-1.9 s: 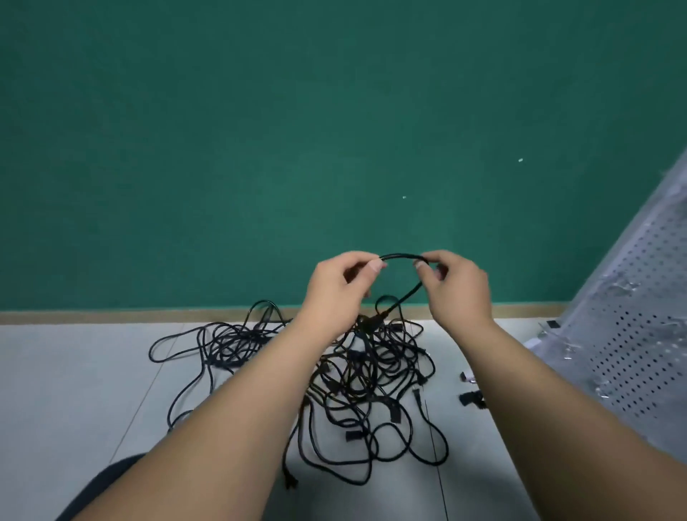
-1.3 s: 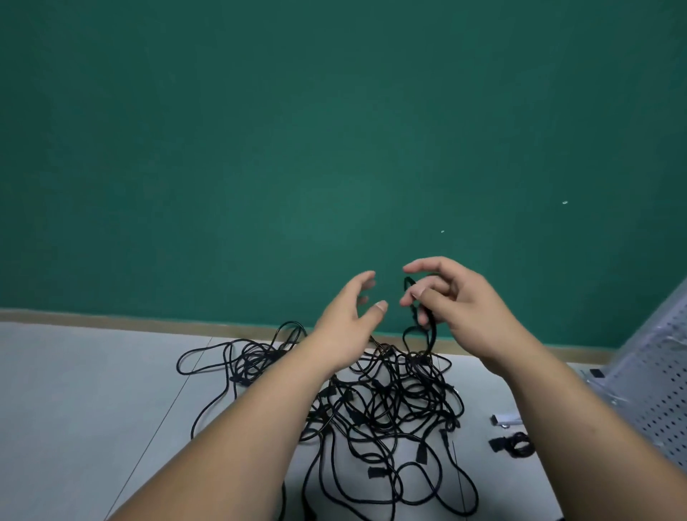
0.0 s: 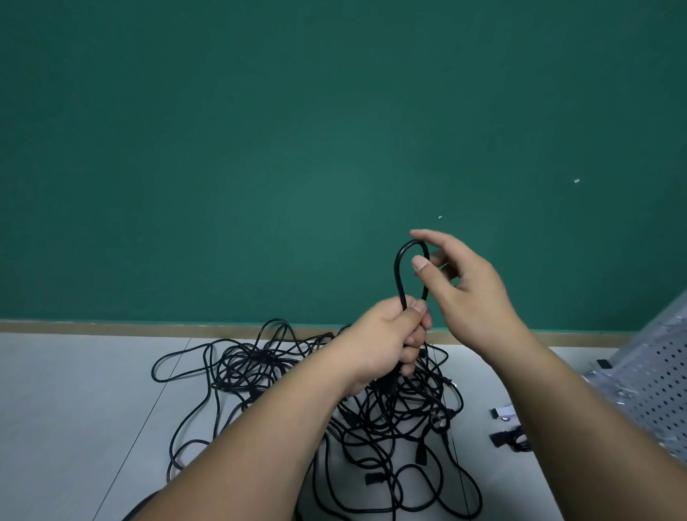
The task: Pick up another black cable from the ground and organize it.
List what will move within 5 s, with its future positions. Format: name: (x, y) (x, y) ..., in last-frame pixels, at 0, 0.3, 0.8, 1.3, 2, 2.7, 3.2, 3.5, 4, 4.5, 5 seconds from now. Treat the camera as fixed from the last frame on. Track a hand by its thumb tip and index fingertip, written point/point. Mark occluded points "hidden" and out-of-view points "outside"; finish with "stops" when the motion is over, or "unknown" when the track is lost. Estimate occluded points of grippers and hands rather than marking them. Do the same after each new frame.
black power cable: (406, 295) (416, 305) (425, 304) (376, 270) (407, 275) (397, 285) (413, 303) (422, 307) (414, 311) (348, 264) (332, 259)
left hand: (420, 303)/(426, 326) (420, 321)/(430, 335) (419, 315)/(425, 337) (382, 275)/(394, 294) (414, 284)/(416, 300) (389, 300)/(404, 304) (416, 314)/(427, 311) (433, 308)/(441, 332) (428, 312)/(440, 331) (355, 257)/(367, 268) (334, 250)/(347, 261)
right hand: (417, 261)/(412, 242) (414, 261)/(425, 276) (440, 261)/(439, 271) (415, 273)/(394, 289) (418, 271)/(421, 267) (431, 266)/(423, 269) (432, 264)/(427, 269) (435, 263)/(427, 269) (425, 261)/(424, 267) (394, 320)/(385, 345) (354, 360)/(350, 344)

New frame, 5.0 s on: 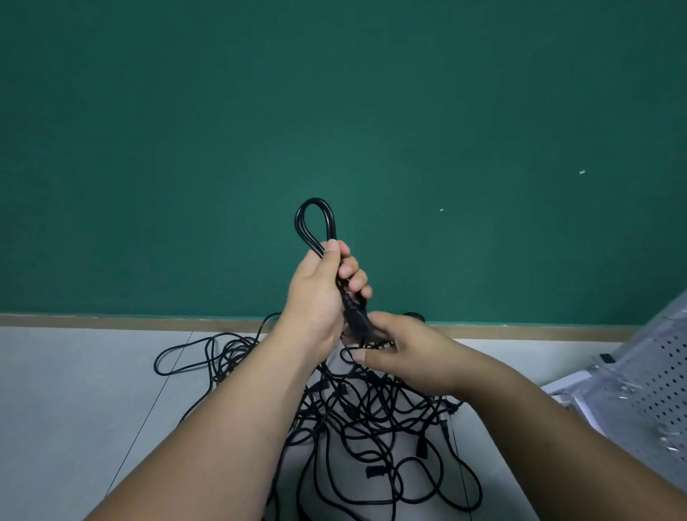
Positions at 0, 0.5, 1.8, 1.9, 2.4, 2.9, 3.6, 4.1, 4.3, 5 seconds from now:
black power cable: (331, 252) (357, 258) (411, 311) (409, 309) (404, 311) (412, 298) (354, 254) (355, 263) (403, 275) (397, 293)
left hand: (333, 243)/(346, 255) (361, 262)/(361, 280) (428, 320)/(429, 322) (427, 317)/(436, 318) (420, 322)/(415, 332) (419, 304)/(422, 325) (361, 261)/(373, 273) (351, 267)/(341, 284) (402, 276)/(400, 304) (402, 299)/(405, 297)
right hand: (353, 354)/(349, 339) (402, 300)/(397, 302) (422, 272)/(422, 254) (422, 269)/(418, 249) (419, 280)/(402, 255) (419, 256)/(417, 264) (387, 325)/(377, 342) (412, 305)/(414, 313) (426, 271)/(427, 269) (430, 264)/(425, 261)

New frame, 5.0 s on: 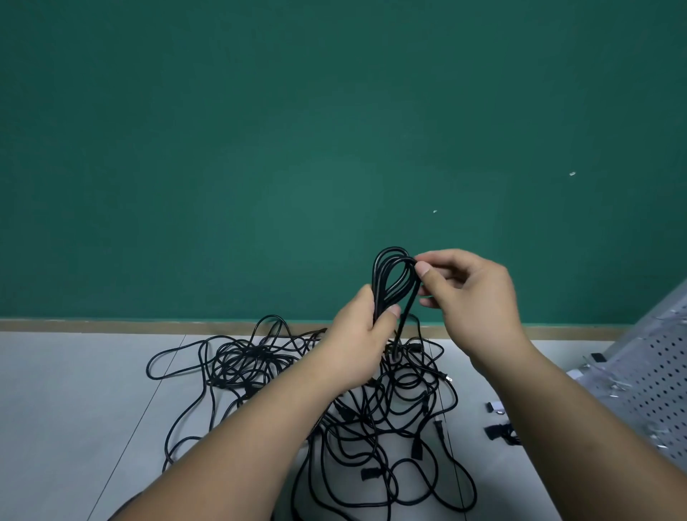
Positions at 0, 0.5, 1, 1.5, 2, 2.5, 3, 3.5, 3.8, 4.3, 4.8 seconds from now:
black power cable: (390, 295) (399, 303) (397, 309) (370, 277) (314, 247) (399, 285) (386, 289) (385, 301) (390, 309) (399, 303) (358, 273)
left hand: (395, 302)/(398, 300) (411, 309)/(406, 322) (414, 316)/(411, 321) (384, 281)/(391, 296) (318, 251)/(315, 267) (396, 284)/(390, 318) (395, 303)/(387, 316) (394, 302)/(403, 299) (412, 312)/(414, 304) (418, 305)/(421, 316) (374, 276)/(380, 284)
right hand: (422, 266)/(417, 263) (427, 267)/(404, 251) (416, 266)/(411, 269) (412, 269)/(385, 282) (375, 327)/(370, 334) (401, 310)/(428, 282) (435, 267)/(434, 265) (409, 286)/(401, 296) (404, 276)/(402, 245) (418, 247)/(417, 265) (391, 286)/(375, 306)

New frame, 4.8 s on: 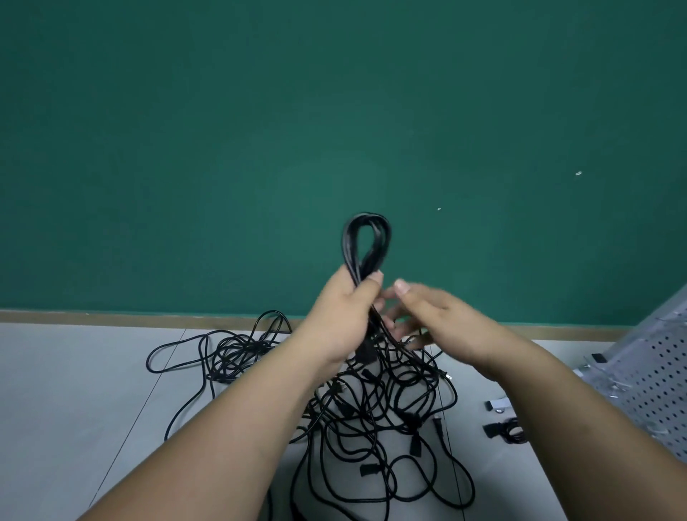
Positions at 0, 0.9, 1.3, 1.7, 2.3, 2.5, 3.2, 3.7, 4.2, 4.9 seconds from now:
black power cable: (364, 269) (406, 321) (432, 344) (382, 287) (381, 296) (394, 333) (437, 320) (382, 293) (436, 347) (385, 273)
left hand: (380, 273)/(385, 280) (427, 336)/(421, 334) (430, 370)/(423, 365) (385, 302)/(379, 301) (365, 319)/(364, 297) (393, 344)/(389, 330) (445, 346)/(435, 333) (390, 306)/(376, 308) (433, 366)/(429, 350) (391, 289)/(383, 273)
right hand: (397, 283)/(380, 302) (409, 303)/(415, 289) (445, 308)/(436, 308) (394, 303)/(391, 311) (388, 329)/(389, 337) (384, 331)/(386, 320) (446, 261)/(430, 270) (406, 285)/(405, 285) (430, 302)/(426, 296) (421, 284)/(412, 252)

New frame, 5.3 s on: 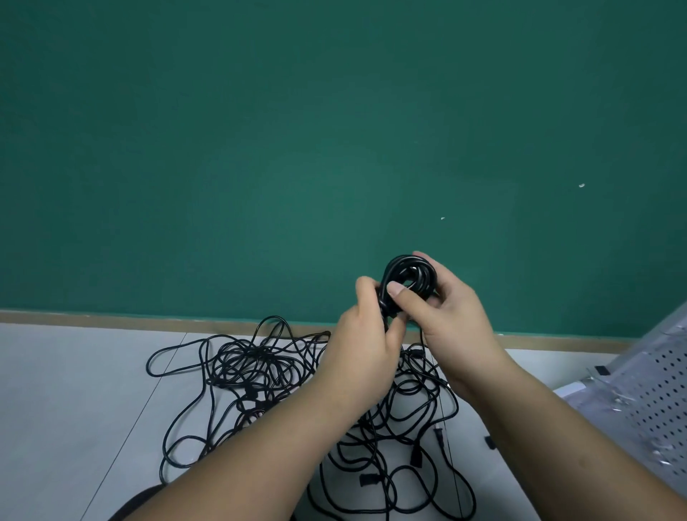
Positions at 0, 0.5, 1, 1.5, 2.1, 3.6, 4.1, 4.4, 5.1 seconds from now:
black power cable: (401, 290) (401, 295) (392, 291) (393, 293) (397, 285) (419, 297) (418, 303) (421, 321) (427, 305)
left hand: (402, 310)/(387, 301) (406, 312)/(389, 307) (402, 307)/(395, 299) (402, 307)/(397, 301) (405, 299)/(398, 276) (422, 281)/(432, 279) (439, 302)/(425, 294) (440, 344)/(440, 320) (412, 323)/(414, 304)
right hand: (393, 288)/(407, 259) (398, 299)/(409, 282) (410, 295)/(403, 278) (414, 273)/(405, 272) (406, 276)/(413, 261) (436, 252)/(419, 247) (440, 261)/(418, 241) (438, 275)/(417, 274) (429, 269)/(430, 280)

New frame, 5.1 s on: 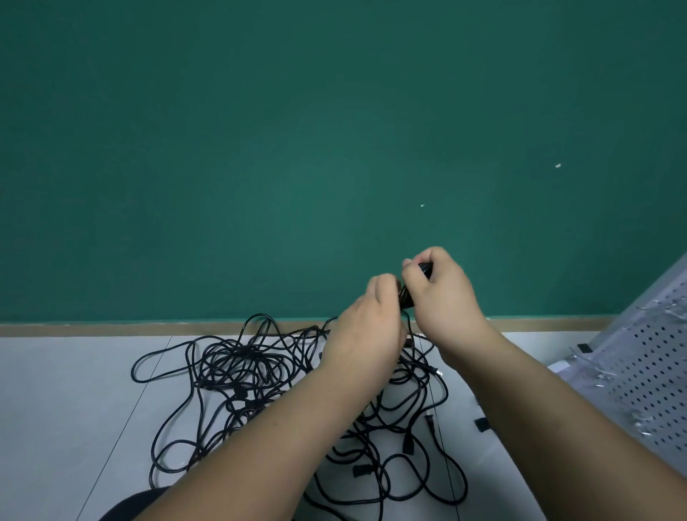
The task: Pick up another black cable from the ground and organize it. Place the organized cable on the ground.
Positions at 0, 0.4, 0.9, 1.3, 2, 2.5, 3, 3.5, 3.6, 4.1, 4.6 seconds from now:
black power cable: (406, 294) (400, 297) (421, 318) (495, 364) (548, 426) (557, 443) (537, 415) (524, 415) (523, 412) (515, 438) (515, 438)
black power cable: (454, 503) (454, 503) (454, 503) (454, 503) (454, 503) (454, 503) (454, 503) (454, 503) (454, 503) outside (447, 421)
left hand: (392, 314)/(392, 294) (395, 310)/(389, 298) (425, 331)/(408, 318) (476, 349)/(466, 355) (509, 408)/(501, 416) (508, 432)/(494, 430) (468, 440)/(463, 437) (424, 439)/(419, 433) (409, 437)/(407, 430) (371, 447)/(369, 427) (409, 357)/(398, 314)
right hand: (406, 258)/(407, 269) (394, 263)/(402, 268) (405, 284)/(419, 289) (451, 295)/(464, 299) (499, 425)/(478, 418) (531, 456)/(518, 456) (534, 433)/(524, 441) (528, 430)/(550, 440) (507, 422)/(519, 422) (441, 481)/(444, 488) (439, 346)/(439, 357)

